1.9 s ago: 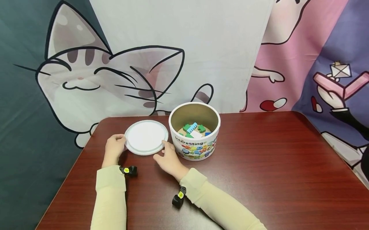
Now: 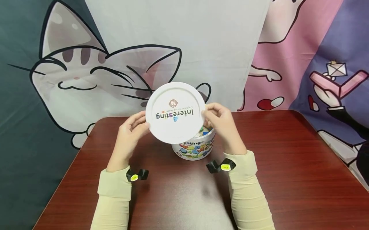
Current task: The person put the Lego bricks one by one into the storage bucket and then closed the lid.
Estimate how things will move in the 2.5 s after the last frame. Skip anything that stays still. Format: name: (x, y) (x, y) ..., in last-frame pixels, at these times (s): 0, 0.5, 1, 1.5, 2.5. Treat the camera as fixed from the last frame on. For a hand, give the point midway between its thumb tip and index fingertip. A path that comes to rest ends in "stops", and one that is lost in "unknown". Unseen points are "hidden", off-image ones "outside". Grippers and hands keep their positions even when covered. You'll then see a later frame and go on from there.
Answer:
white round bucket lid: (176, 112) (191, 115) (193, 119) stops
left hand: (146, 118) (164, 118) (166, 121) (166, 118) (182, 110)
right hand: (201, 113) (214, 109) (215, 112) (216, 110) (200, 105)

